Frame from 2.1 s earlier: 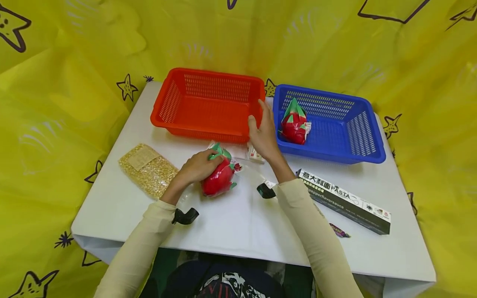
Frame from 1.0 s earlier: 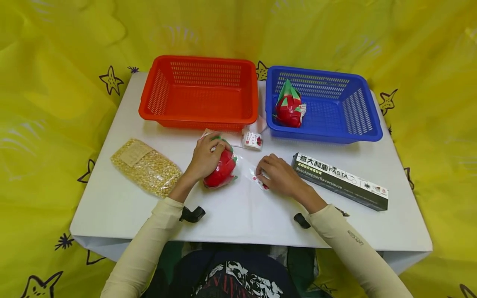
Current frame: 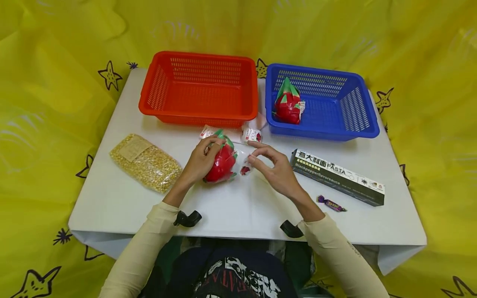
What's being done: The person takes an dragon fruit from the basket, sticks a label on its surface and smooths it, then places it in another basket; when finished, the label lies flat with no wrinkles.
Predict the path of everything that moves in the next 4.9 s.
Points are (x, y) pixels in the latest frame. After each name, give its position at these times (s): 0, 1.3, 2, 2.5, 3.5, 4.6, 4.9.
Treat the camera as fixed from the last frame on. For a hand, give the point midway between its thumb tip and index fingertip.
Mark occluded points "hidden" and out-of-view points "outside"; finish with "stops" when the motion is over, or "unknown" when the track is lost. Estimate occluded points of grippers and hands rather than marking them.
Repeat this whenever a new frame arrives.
white label with red fruit print: (247, 166) (225, 168) stops
left hand: (227, 142) (228, 152) (229, 153) (228, 150) (227, 149) (226, 153) (227, 155)
right hand: (255, 158) (231, 155) (229, 155) (230, 152) (232, 150) (227, 161) (226, 162)

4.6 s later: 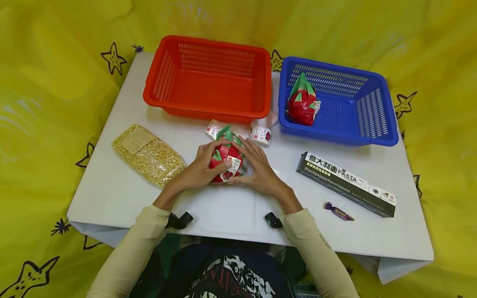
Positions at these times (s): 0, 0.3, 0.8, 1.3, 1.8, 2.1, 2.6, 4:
red and green dragon fruit: (226, 158) (226, 158) (227, 157) (226, 159) (226, 159) (225, 161) (223, 160) (349, 111)
white label with red fruit print: (230, 170) (232, 168) (230, 171) (232, 169) (233, 168) (233, 170) (234, 163) (362, 128)
left hand: (233, 153) (234, 155) (235, 153) (233, 153) (230, 146) (221, 140) (211, 136) (306, 92)
right hand: (234, 161) (233, 162) (237, 152) (239, 146) (238, 148) (236, 149) (222, 153) (349, 107)

